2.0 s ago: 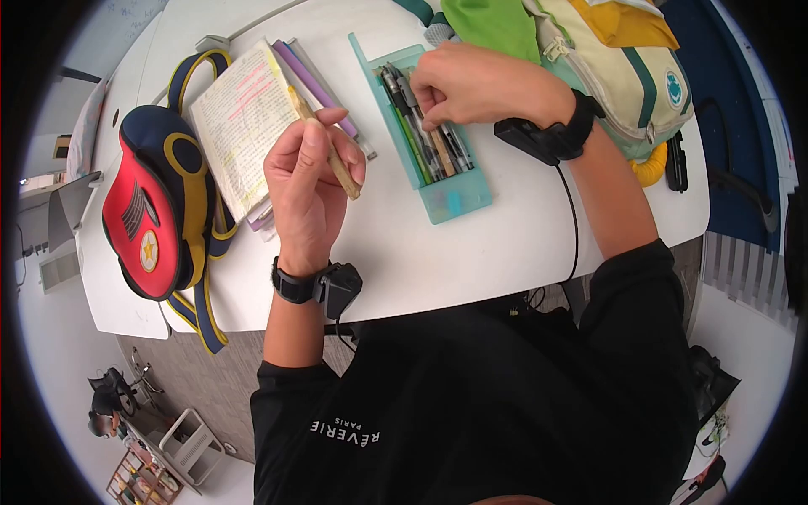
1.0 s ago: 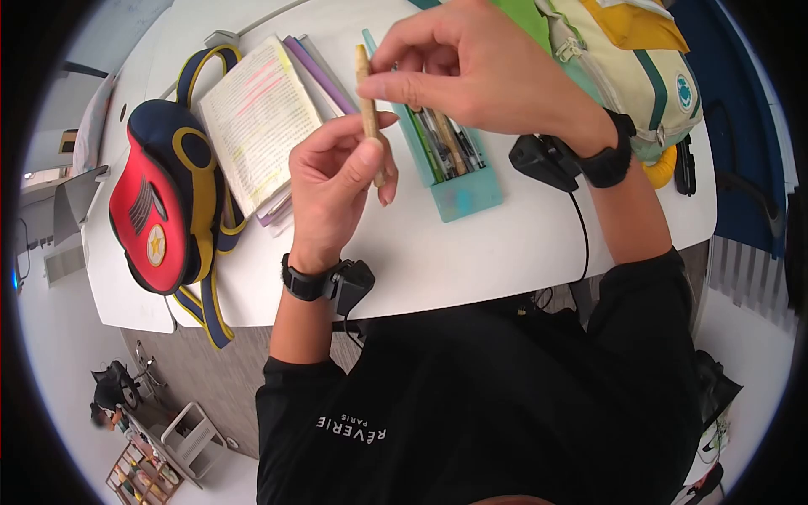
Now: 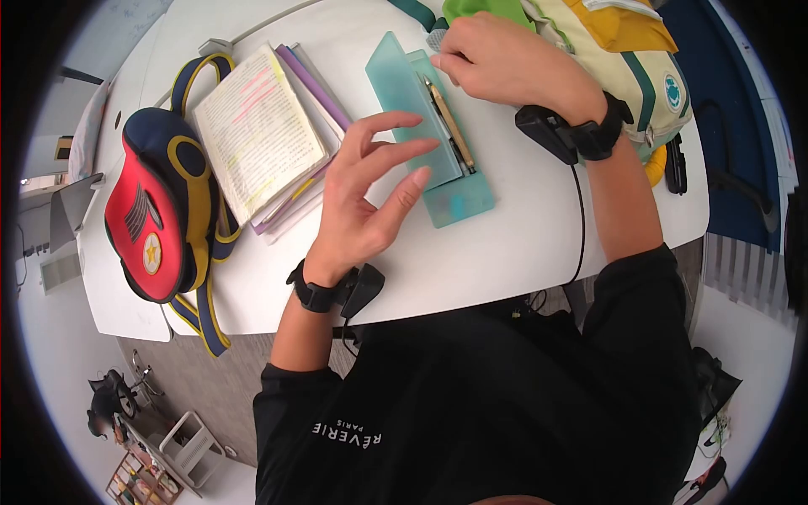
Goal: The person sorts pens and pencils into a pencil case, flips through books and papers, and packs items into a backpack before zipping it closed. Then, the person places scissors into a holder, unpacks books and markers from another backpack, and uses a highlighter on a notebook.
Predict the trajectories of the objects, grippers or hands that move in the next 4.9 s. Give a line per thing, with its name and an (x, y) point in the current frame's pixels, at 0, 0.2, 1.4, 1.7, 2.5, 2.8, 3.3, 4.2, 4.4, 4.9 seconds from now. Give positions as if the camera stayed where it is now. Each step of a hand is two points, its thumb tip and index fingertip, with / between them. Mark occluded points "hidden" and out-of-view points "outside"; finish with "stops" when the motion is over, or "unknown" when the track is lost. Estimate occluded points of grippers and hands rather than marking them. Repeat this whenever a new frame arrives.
teal plastic pencil case: (432, 131) (433, 131) (393, 78) (406, 66) (380, 35) (370, 24) stops
worn book with pink and yellow highlighting: (259, 131) (259, 131) (259, 131) (257, 133) (334, 75) (427, 27) (433, 30) (429, 82) (408, 85) (393, 71)
purple children's book: (316, 91) (316, 91) (316, 91) (316, 91) (316, 91) (316, 91) (316, 91) (316, 91) (316, 91) (228, 158)
left hand: (421, 171)/(430, 144) (434, 186)/(449, 149) (380, 163)/(372, 125) (230, 150)/(204, 145) (266, 131)/(247, 118) (312, 134)/(277, 94) (287, 189)/(259, 146) (211, 198)/(205, 179) (232, 197)/(214, 190) (244, 158)/(218, 162)
right hand: (441, 63)/(476, 68) (450, 61)/(473, 64) (391, 122)/(373, 78) (407, 153)/(374, 123) (377, 88)/(379, 50) (465, 18)/(446, 2) (477, 13)/(452, 7) (460, 59)/(475, 9) (458, 61)/outside (429, 168)/(376, 114)

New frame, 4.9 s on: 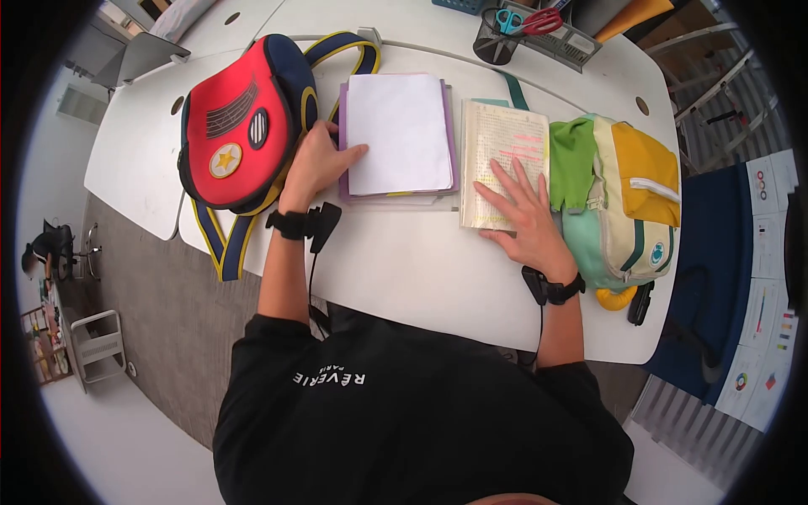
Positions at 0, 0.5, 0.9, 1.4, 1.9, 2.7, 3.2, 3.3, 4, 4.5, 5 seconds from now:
worn book with pink and yellow highlighting: (505, 167) (491, 141) stops
white sheet of paper: (398, 134) (411, 122) (422, 112) (434, 95) (423, 120) (473, 102) (467, 103) (455, 101) (424, 113) (430, 111) (428, 118)
coverless paperback with plain printed pages: hidden (370, 137) (388, 133) (407, 110) (382, 124) (445, 103) (437, 112) (430, 116) (385, 125) (390, 120) hidden
purple children's book: (345, 136) (360, 131) (381, 132) (406, 111) (378, 129) (404, 125) (398, 138) (395, 139) (386, 127) (386, 121) (381, 129)
blue children's book: hidden (324, 158) (324, 158) (324, 158) (324, 158) (324, 158) (343, 141) (342, 140) (341, 125) (352, 117) (359, 129)
left hand: (364, 149)/(335, 134) (351, 125)/(361, 129) (354, 148)/(374, 127) (359, 124)/(358, 109) (374, 142)/(376, 106) (371, 142)/(371, 99) (356, 123)/(338, 109) (344, 117)/(347, 107) (342, 131)/(362, 112) (356, 136)/(364, 120) (355, 127)/(355, 125)
right hand: (487, 235)/(479, 185) (481, 230)/(478, 173) (409, 188)/(405, 123) (427, 167)/(424, 118) (406, 189)/(413, 129) (467, 152)/(463, 112) (458, 157)/(456, 125) (452, 161)/(453, 129) (423, 185)/(424, 126) (427, 187)/(427, 122) (427, 181)/(424, 131)

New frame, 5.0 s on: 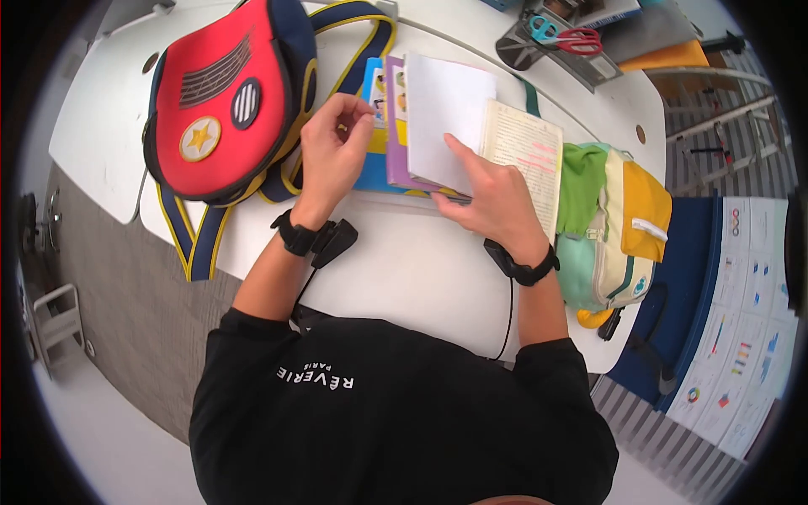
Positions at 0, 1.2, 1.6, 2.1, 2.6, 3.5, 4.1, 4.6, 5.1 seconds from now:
white sheet of paper: (448, 120) (485, 126) (454, 118) (440, 128) (440, 128) (471, 112) (463, 104) (456, 102) (480, 64)
coverless paperback with plain printed pages: hidden (440, 104) (440, 104) (440, 104) (440, 104) (440, 104) (444, 125) (436, 128) (345, 25)
left hand: (369, 119)/(369, 116) (432, 191)/(463, 169) (421, 160)/(417, 95) (360, 110)/(372, 91) (377, 121)/(388, 97) (380, 119)/(395, 93) (425, 186)/(456, 151) (431, 184)/(447, 156) (342, 121)/(349, 76)
right hand: (443, 194)/(449, 138) (485, 181)/(495, 138) (485, 182)/(494, 140) (477, 193)/(486, 143) (477, 194)/(487, 141) (495, 174)/(504, 183) (472, 180)/(488, 179) (456, 173)/(468, 153) (479, 169)/(487, 146)

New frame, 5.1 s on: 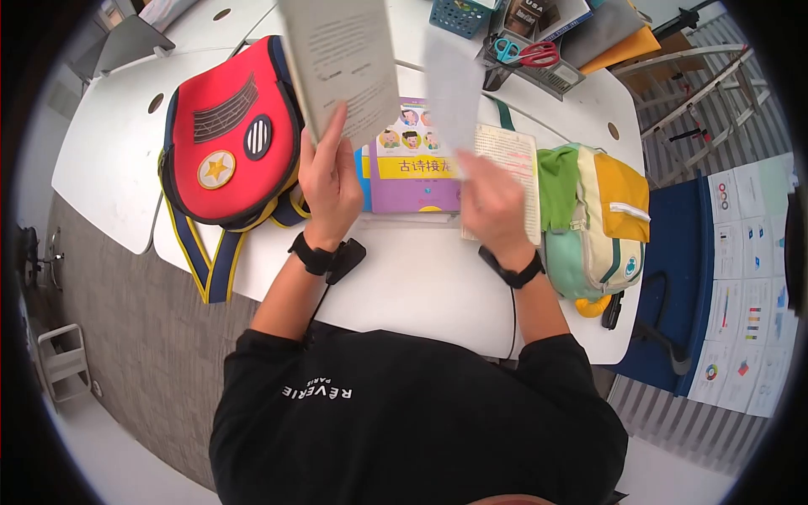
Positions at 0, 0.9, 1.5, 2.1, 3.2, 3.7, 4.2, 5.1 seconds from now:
white sheet of paper: (452, 88) (452, 197) stops
coverless paperback with plain printed pages: (341, 66) (462, 157) (452, 154) (451, 151) (442, 152) (453, 156) (433, 140) (455, 162)
left hand: (345, 145)/(349, 107) (425, 185)/(428, 153) (449, 131)/(438, 140) (444, 115)/(442, 124) (408, 96)/(420, 106) (424, 107)/(437, 113) (381, 86)/(414, 88) (433, 120)/(444, 123)
right hand: (461, 176)/(465, 155) (514, 162)/(509, 146) (484, 138)/(494, 153) (480, 134)/(472, 132) (486, 136)/(500, 127) (494, 134)/(519, 104) (500, 131)/(510, 106) (511, 120)/(505, 126)

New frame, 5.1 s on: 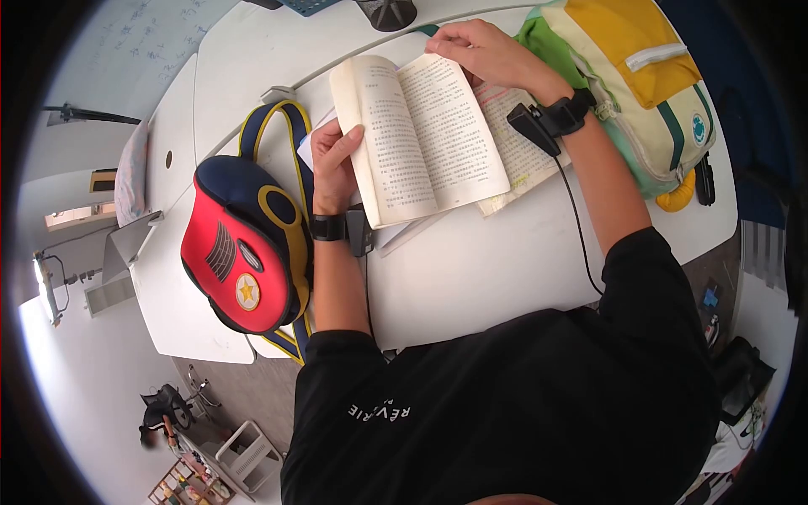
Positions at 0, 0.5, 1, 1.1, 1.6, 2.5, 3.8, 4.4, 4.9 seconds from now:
coverless paperback with plain printed pages: (417, 136) (411, 140) (411, 141) (412, 140) (406, 140) stops
left hand: (351, 129)/(370, 115) (338, 134)/(358, 116) (336, 135)/(356, 116) (338, 134)/(357, 114) (328, 134)/(348, 113) (318, 138)/(342, 111) (324, 137)/(344, 114) unknown
right hand: (431, 48)/(437, 55) (435, 46)/(436, 54) (433, 46)/(437, 54) (431, 47)/(439, 56) (438, 53)/(434, 49) (444, 66)/(431, 53) (430, 57)/(432, 54) (433, 45)/(432, 50) (432, 40)/(429, 52)

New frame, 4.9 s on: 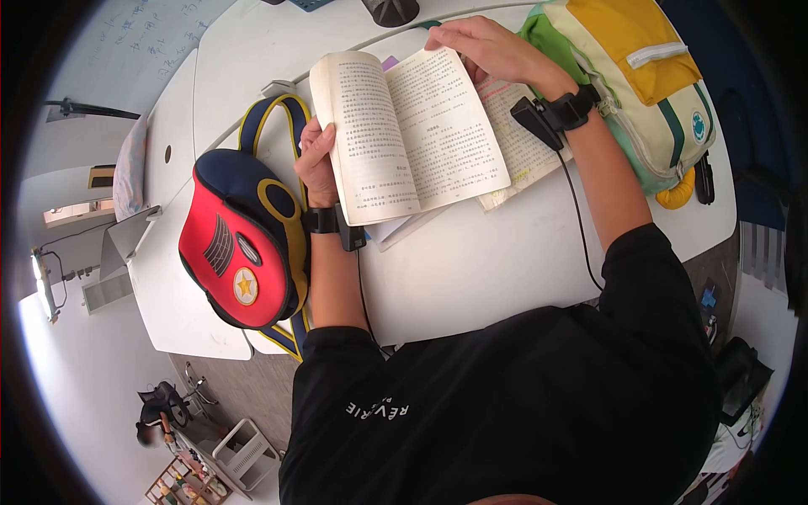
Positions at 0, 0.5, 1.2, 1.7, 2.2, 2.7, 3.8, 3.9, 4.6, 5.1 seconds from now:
coverless paperback with plain printed pages: (405, 134) (406, 133) (405, 133) (406, 133) (406, 131) (407, 132) (407, 133) (406, 134) (400, 130) (377, 114)
right hand: (435, 35)/(432, 47) (434, 33)/(438, 51) (447, 35)/(429, 37) (440, 40)/(435, 51) (438, 38)/(441, 51) (440, 36)/(431, 33) (439, 38)/(430, 37) (438, 39)/(430, 38) (442, 46)/(424, 35) (437, 21)/(423, 20)

